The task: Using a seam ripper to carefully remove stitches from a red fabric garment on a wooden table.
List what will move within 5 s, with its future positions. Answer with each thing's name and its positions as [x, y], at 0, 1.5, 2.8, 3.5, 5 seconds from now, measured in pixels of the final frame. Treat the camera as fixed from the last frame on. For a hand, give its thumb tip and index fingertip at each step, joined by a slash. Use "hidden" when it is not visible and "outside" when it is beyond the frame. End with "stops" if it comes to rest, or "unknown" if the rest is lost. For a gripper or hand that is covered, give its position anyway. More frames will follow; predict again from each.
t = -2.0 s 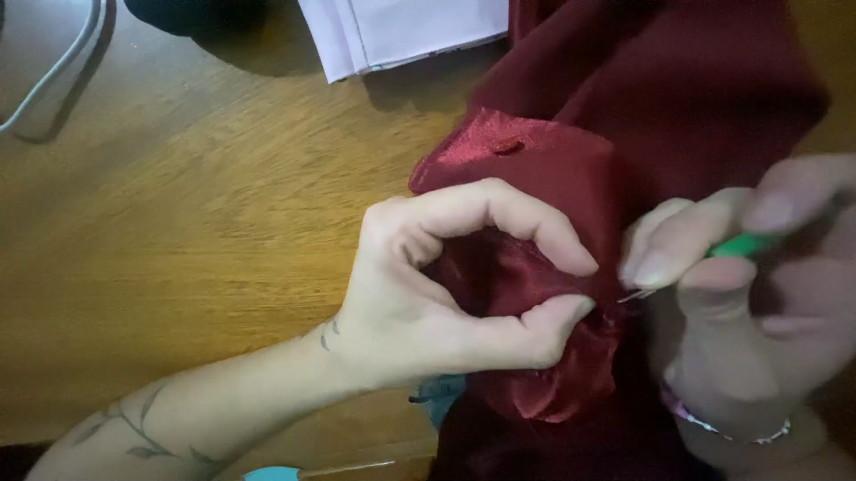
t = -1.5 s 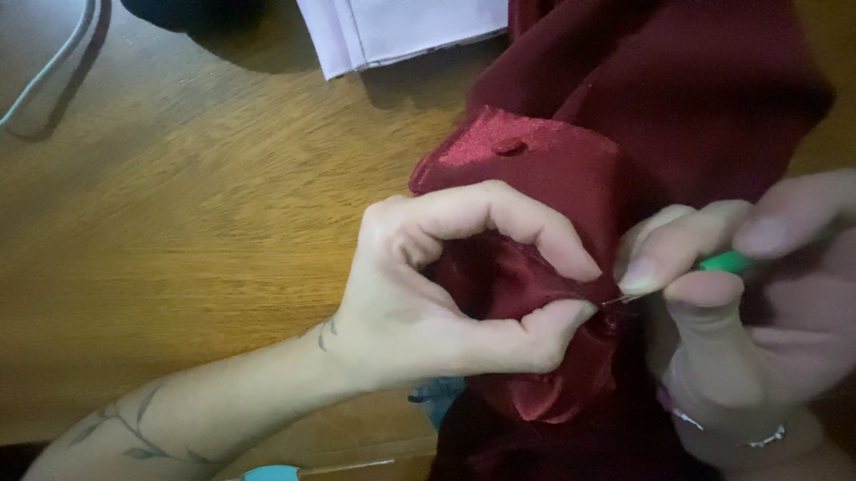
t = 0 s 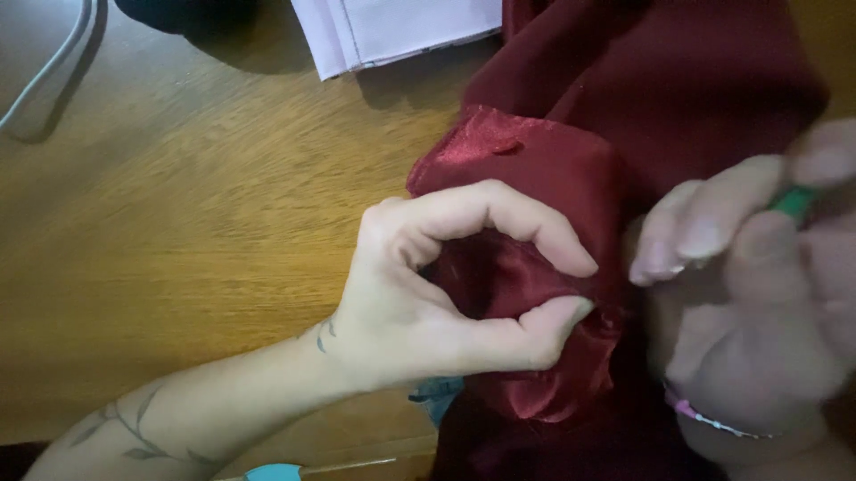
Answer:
dark red fabric garment: [613, 198] [618, 194] [656, 212] [720, 235] [661, 36]
green-handled seam ripper: [769, 218] [720, 303] [780, 299] outside outside
left hand: [585, 309]/[576, 269] [582, 302]/[570, 266] [585, 314]/[584, 280] [604, 307]/[617, 246] [587, 163]/[582, 143]
right hand: [766, 218]/[788, 168] [598, 277]/[613, 287] [663, 246]/[672, 261] [683, 324]/outside [632, 32]/outside

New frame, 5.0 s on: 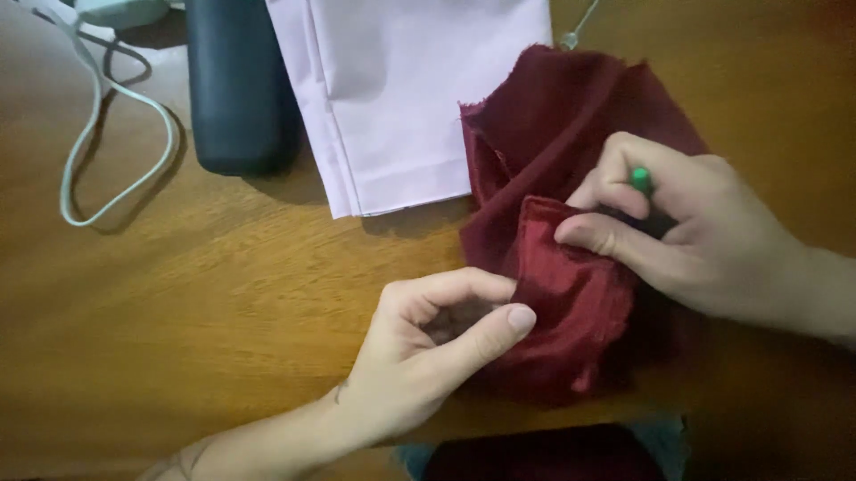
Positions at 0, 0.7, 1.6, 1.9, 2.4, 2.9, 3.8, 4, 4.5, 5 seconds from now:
dark red fabric garment: [575, 247] [571, 252] [581, 228] [570, 217] [576, 220] [574, 221] [574, 226] stops
green-handled seam ripper: [639, 183] [665, 357] [601, 286] [601, 297] [611, 329] [610, 332] [608, 332] [607, 332] [606, 332] [653, 294]
left hand: [523, 323]/[522, 307] [494, 282]/[491, 284] [535, 322]/[535, 289] [532, 334]/[527, 267] [540, 343]/[535, 280] [542, 339]/[538, 282] [541, 342]/[538, 285] [541, 342]/[538, 285] [539, 343]/[538, 285] [534, 329]/[534, 275]
right hand: [562, 233]/[640, 225] [654, 398]/[648, 368] [570, 305]/[570, 273] [574, 316]/[566, 295] [570, 346]/[578, 334] [573, 349]/[568, 339] [569, 346]/[573, 336] [573, 349]/[570, 335] [569, 351]/[564, 338] [621, 312]/[611, 293]

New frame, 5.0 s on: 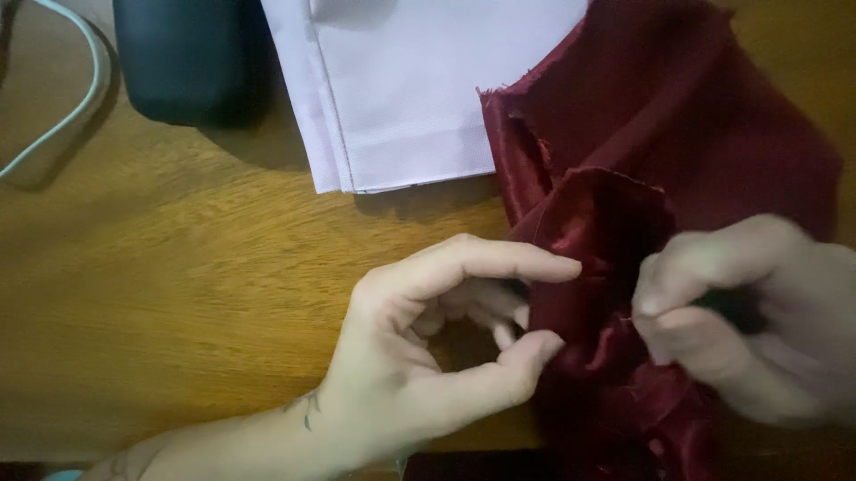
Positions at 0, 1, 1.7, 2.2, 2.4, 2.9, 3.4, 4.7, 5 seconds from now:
dark red fabric garment: [635, 214] [658, 259] [632, 245] [640, 245] [638, 247] [639, 250] stops
green-handled seam ripper: [722, 305] hidden [714, 370] [701, 368] [699, 370] [695, 369] [683, 334] [693, 357] [697, 365]
left hand: [561, 347]/[566, 275] [565, 384]/[555, 290] [563, 366]/[576, 332] [565, 372]/[572, 330] [565, 371]/[576, 329] [567, 373]/[574, 327] [553, 361]/[560, 324] [565, 376]/[572, 330] [566, 375]/[573, 330]
right hand: [674, 324]/[659, 296] [719, 393]/[678, 383] [640, 350]/[623, 334] [638, 350]/[631, 339] [634, 350]/[634, 333] [631, 342]/[622, 334] [608, 335]/[679, 357] [639, 332]/[598, 366] [638, 329]/[612, 329]

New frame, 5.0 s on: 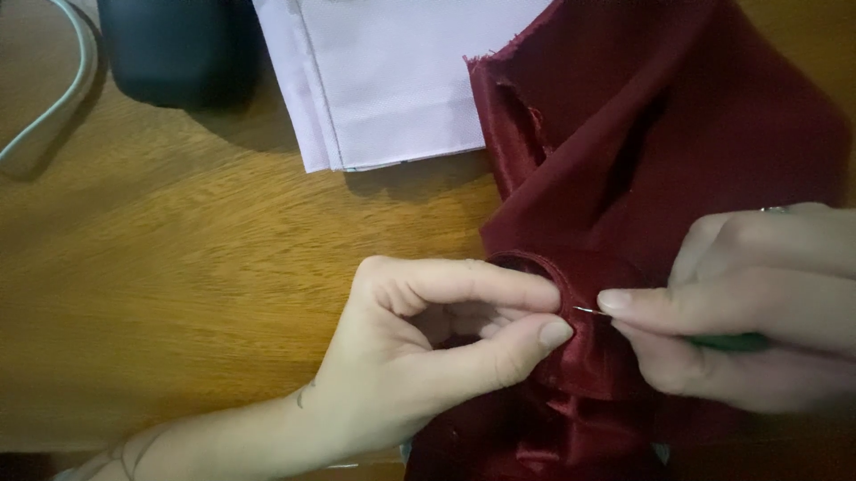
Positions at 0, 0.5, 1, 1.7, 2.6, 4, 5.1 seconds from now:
dark red fabric garment: [622, 220] [630, 225] [628, 223] [627, 225] [625, 226] [630, 229] [641, 237]
green-handled seam ripper: [687, 334] [672, 322] [678, 313] [675, 315] [651, 308] [676, 339] [671, 329]
right hand: [630, 302]/[602, 301] [613, 313]/[578, 297] [623, 315]/[585, 287] [605, 306]/[681, 347] [584, 326]/[624, 364] [615, 306]/[602, 300] [612, 328]/[602, 307]

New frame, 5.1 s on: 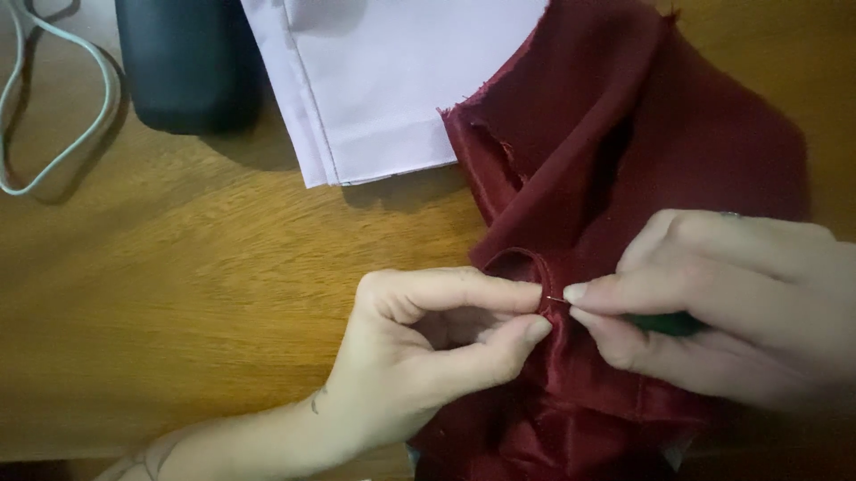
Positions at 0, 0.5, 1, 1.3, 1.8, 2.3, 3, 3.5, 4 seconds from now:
dark red fabric garment: [602, 234] [599, 239] [595, 242] [576, 243] [557, 246] [584, 237] [576, 238] [577, 231] [595, 250]
green-handled seam ripper: [635, 318] [632, 318] [635, 325] [591, 330] [588, 346] [578, 281] [638, 275] [643, 269] [631, 386]
left hand: [539, 342]/[545, 302] [539, 338]/[540, 319] [531, 338]/[544, 316] [527, 343]/[541, 322] [529, 358]/[544, 337] [532, 331]/[532, 298] [531, 330]/[533, 299] [531, 342]/[530, 302] [550, 349]/[555, 320]
right hand: [585, 320]/[571, 299] [583, 325]/[565, 301] [586, 333]/[561, 303] [569, 338]/[570, 322] [584, 350]/[594, 347] [572, 315]/[541, 272] [591, 303]/[562, 255] [601, 275]/[569, 243] [600, 346]/[541, 303]

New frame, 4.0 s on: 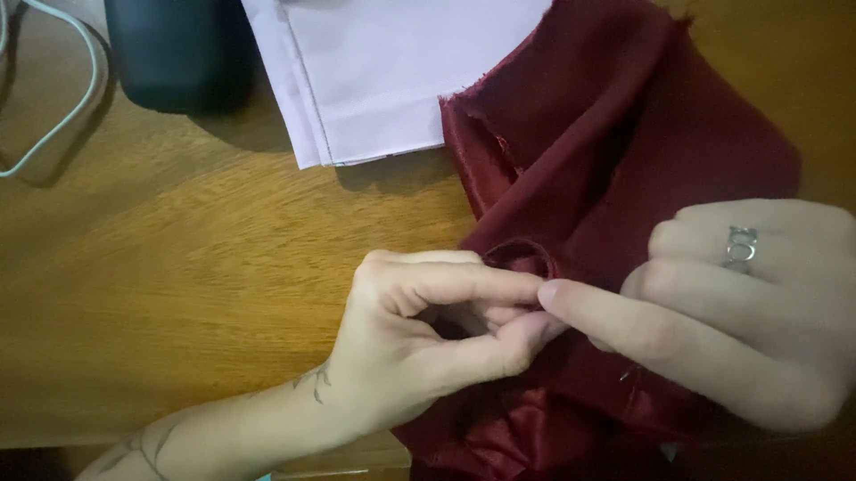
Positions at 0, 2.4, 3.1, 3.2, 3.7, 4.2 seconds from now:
dark red fabric garment: [599, 227] [610, 214] [602, 194] stops
green-handled seam ripper: [635, 365] hidden [628, 308] stops
left hand: [552, 329]/[558, 299] [544, 324]/[533, 202] [532, 286]/[539, 277] [533, 286]/[535, 282] [534, 286]/[544, 283] [532, 288]/[544, 288]

